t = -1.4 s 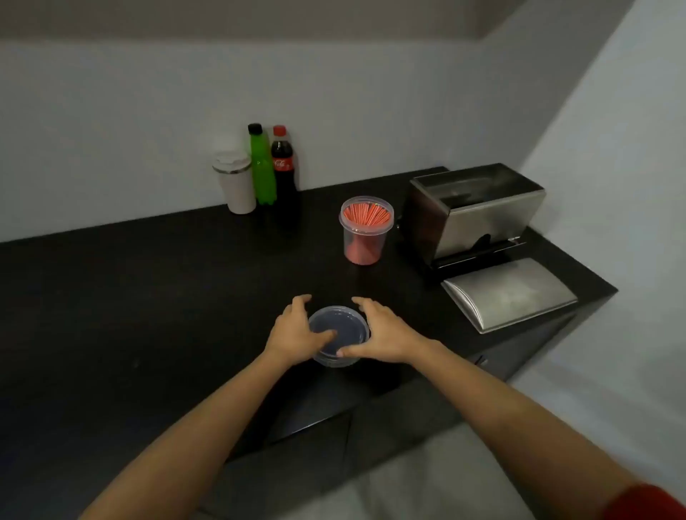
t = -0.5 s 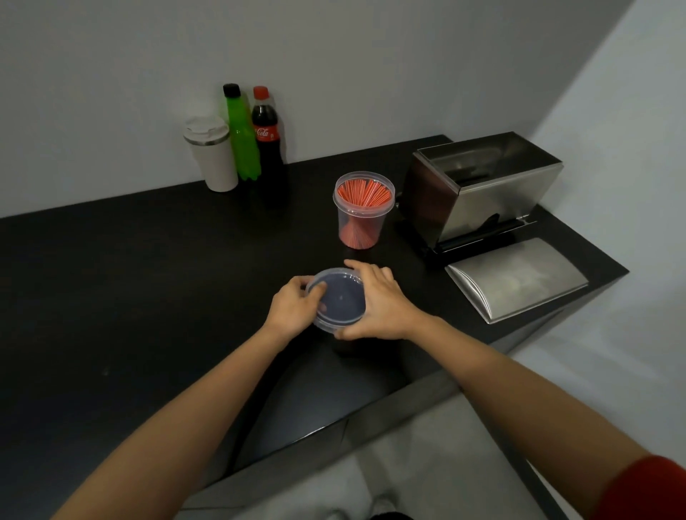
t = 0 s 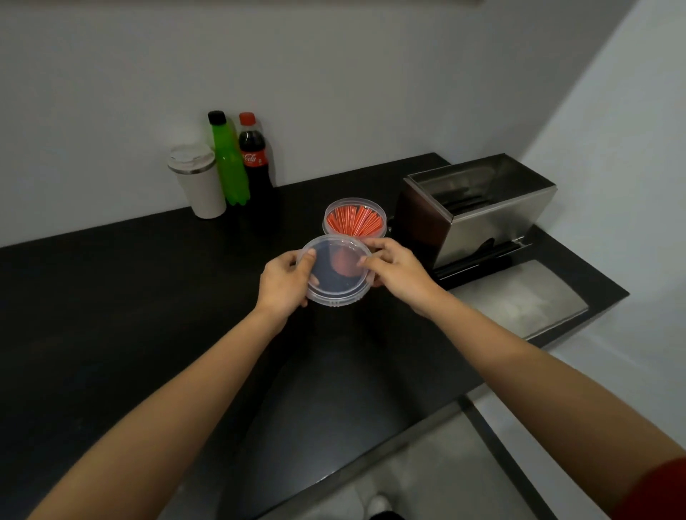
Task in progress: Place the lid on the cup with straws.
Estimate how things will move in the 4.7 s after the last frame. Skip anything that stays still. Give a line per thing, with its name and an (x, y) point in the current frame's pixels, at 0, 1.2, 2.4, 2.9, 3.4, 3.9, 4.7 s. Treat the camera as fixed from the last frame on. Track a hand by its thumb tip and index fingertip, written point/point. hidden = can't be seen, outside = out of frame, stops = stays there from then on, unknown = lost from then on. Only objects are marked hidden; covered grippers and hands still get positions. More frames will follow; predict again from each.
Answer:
clear round plastic lid: (337, 270) (355, 215) stops
left hand: (311, 249)/(314, 254) (333, 197)/(325, 197) (329, 203)/(325, 202) (334, 195)/(331, 217) (335, 198)/(325, 215) (335, 208)/(335, 213) (335, 207)/(321, 210)
right hand: (359, 258)/(360, 242) (377, 201)/(374, 189) (375, 202)/(366, 196) (370, 197)/(362, 215) (369, 198)/(369, 215) (370, 197)/(371, 212) (364, 198)/(368, 197)

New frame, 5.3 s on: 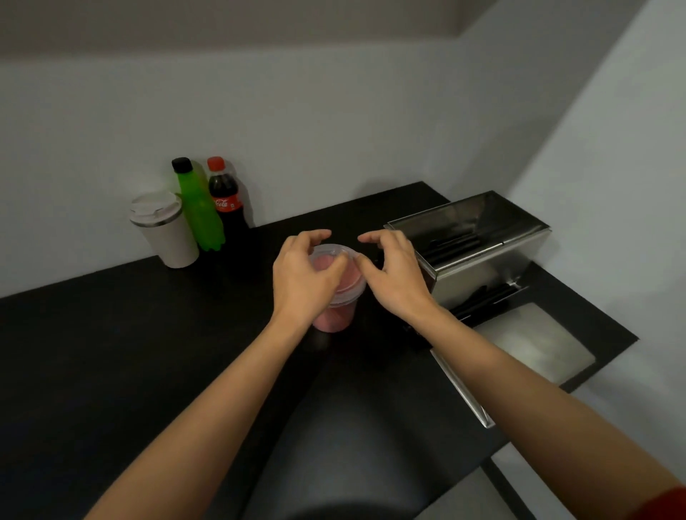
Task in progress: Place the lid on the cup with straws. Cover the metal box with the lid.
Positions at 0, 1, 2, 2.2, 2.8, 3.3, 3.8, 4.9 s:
curved metal lid: (527, 352) (527, 352) (523, 363) (523, 364) (520, 362) (534, 373) (547, 367) (492, 226)
left hand: (344, 252)/(327, 227) (522, 374)/(475, 333) (477, 373)/(472, 378) (473, 370)/(470, 382) (468, 371)/(463, 373) (463, 369)/(437, 357) (489, 358)/(446, 340) (449, 217)/(434, 226)
right hand: (354, 253)/(358, 234) (567, 338)/(567, 314) (560, 314)/(564, 325) (563, 307)/(563, 324) (573, 317)/(565, 331) (602, 349)/(596, 352) (617, 323)/(593, 331) (551, 193)/(546, 188)

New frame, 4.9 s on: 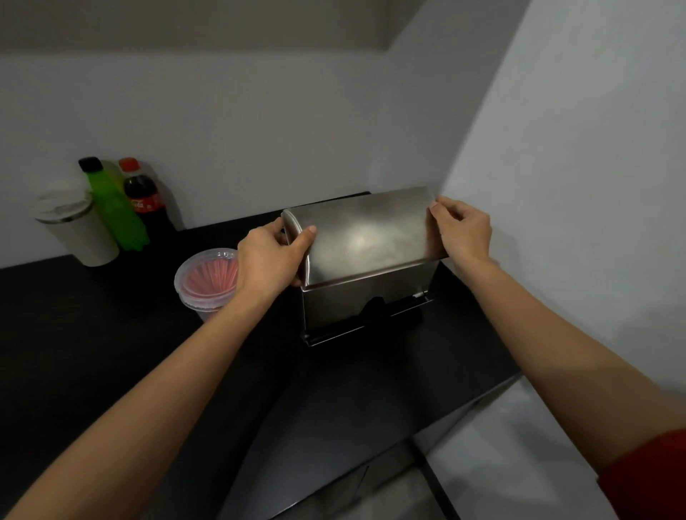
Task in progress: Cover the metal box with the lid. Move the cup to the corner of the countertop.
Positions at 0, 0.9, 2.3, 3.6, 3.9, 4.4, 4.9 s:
clear round plastic lid: (210, 277) (210, 277) (210, 277) (210, 277) (213, 275) (209, 262) (203, 237)
clear cup with red straws: (214, 305) (214, 305) (214, 305) (214, 305) (217, 307) (215, 293) (208, 263)
curved metal lid: (367, 235) (357, 234) (353, 238) (362, 243) stops
left hand: (310, 223)/(303, 232) (305, 228)/(296, 245) (304, 229)/(270, 214) (203, 276)/(164, 258) (215, 324)/(186, 273) (216, 298)/(181, 261) (216, 265)/(178, 236)
right hand: (433, 204)/(436, 199) (402, 205)/(410, 201) (396, 210)/(403, 201) (209, 276)/(223, 237) (213, 284)/(237, 246) (209, 270)/(244, 235) (201, 240)/(235, 235)

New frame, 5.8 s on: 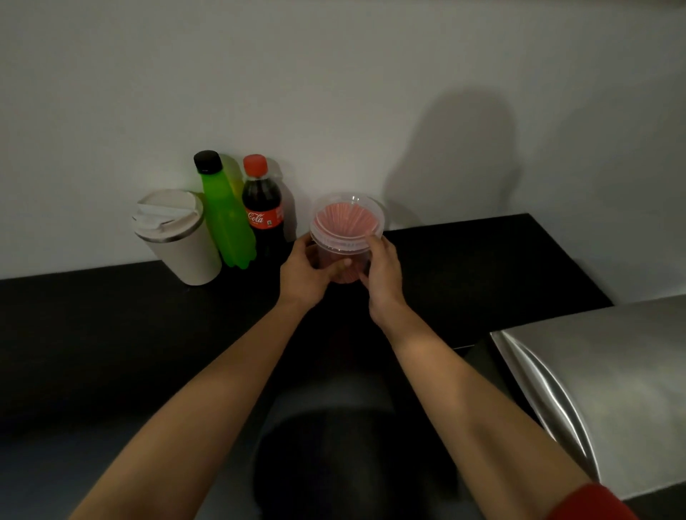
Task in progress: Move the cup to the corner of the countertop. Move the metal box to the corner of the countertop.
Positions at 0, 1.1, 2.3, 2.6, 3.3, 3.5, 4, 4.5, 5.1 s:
curved metal lid: (616, 391) (616, 391) (616, 391) (616, 391) (616, 391) (616, 391) (616, 391) (643, 364) (585, 285)
stainless steel dispenser box: (520, 413) (520, 413) (520, 413) (520, 413) (520, 413) (520, 413) (520, 413) (573, 394) (535, 329)
left hand: (351, 261)/(317, 233) (353, 256)/(324, 230) (352, 278)/(323, 246) (370, 289)/(344, 252) (622, 432)/(544, 323) outside/(572, 353) outside/(526, 394) (602, 474)/(497, 384) (549, 375)/(463, 311)
right hand: (367, 232)/(369, 230) (371, 223)/(369, 225) (388, 232)/(395, 237) (407, 230)/(421, 229) (646, 320)/(656, 281) outside outside (667, 429)/outside (608, 344)/(646, 313)

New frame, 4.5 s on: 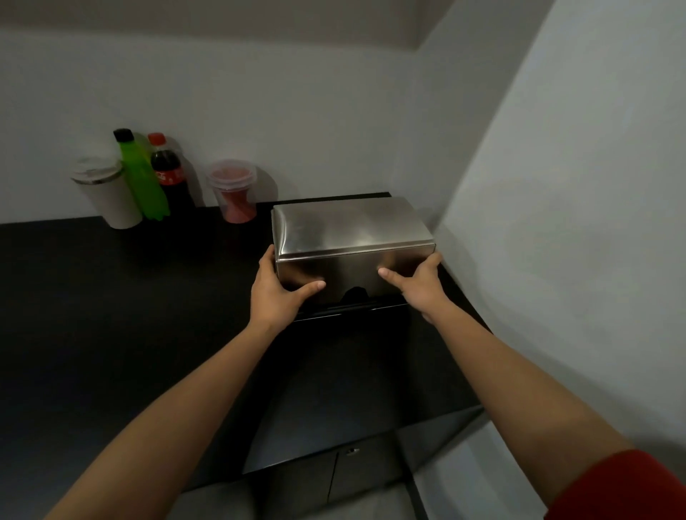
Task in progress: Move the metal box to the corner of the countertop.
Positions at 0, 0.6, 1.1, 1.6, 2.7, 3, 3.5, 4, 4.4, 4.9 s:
curved metal lid: (352, 225) (343, 196) (334, 178) (328, 166) (317, 157) stops
stainless steel dispenser box: (354, 272) (345, 239) (335, 220) (329, 204) (320, 195) stops
left hand: (322, 282)/(274, 242) (316, 245)/(275, 216) (308, 223)/(275, 202) (304, 206)/(278, 187) (294, 201)/(267, 190) (293, 203)/(267, 198) (297, 203)/(269, 195) (295, 203)/(268, 198) (295, 203)/(270, 198) (292, 208)/(259, 193)
right hand: (379, 269)/(416, 250) (368, 236)/(402, 223) (358, 217)/(389, 203) (350, 203)/(384, 189) (340, 195)/(369, 185) (340, 195)/(369, 186) (344, 194)/(371, 184) (344, 193)/(369, 187) (344, 194)/(371, 187) (342, 204)/(376, 197)

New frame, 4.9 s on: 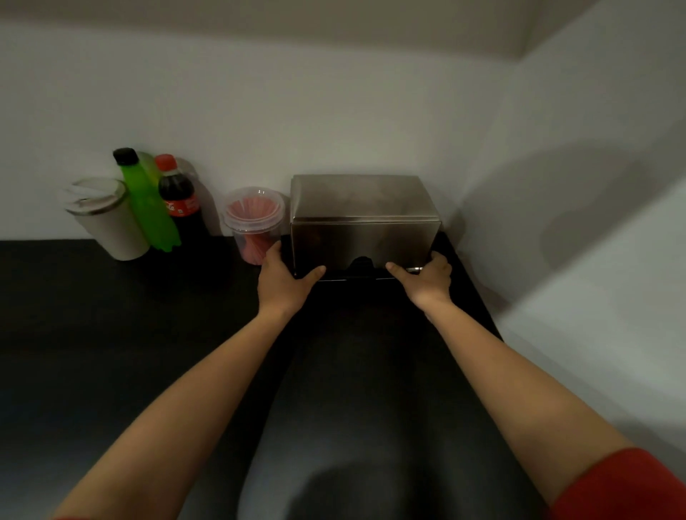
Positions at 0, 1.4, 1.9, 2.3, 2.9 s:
left hand: (321, 266)/(282, 239) (229, 224)/(217, 229) (235, 215)/(240, 221) (236, 214)/(237, 216) (235, 215)/(235, 218)
right hand: (387, 263)/(432, 252) (250, 240)/(288, 243) (267, 220)/(267, 230) stops

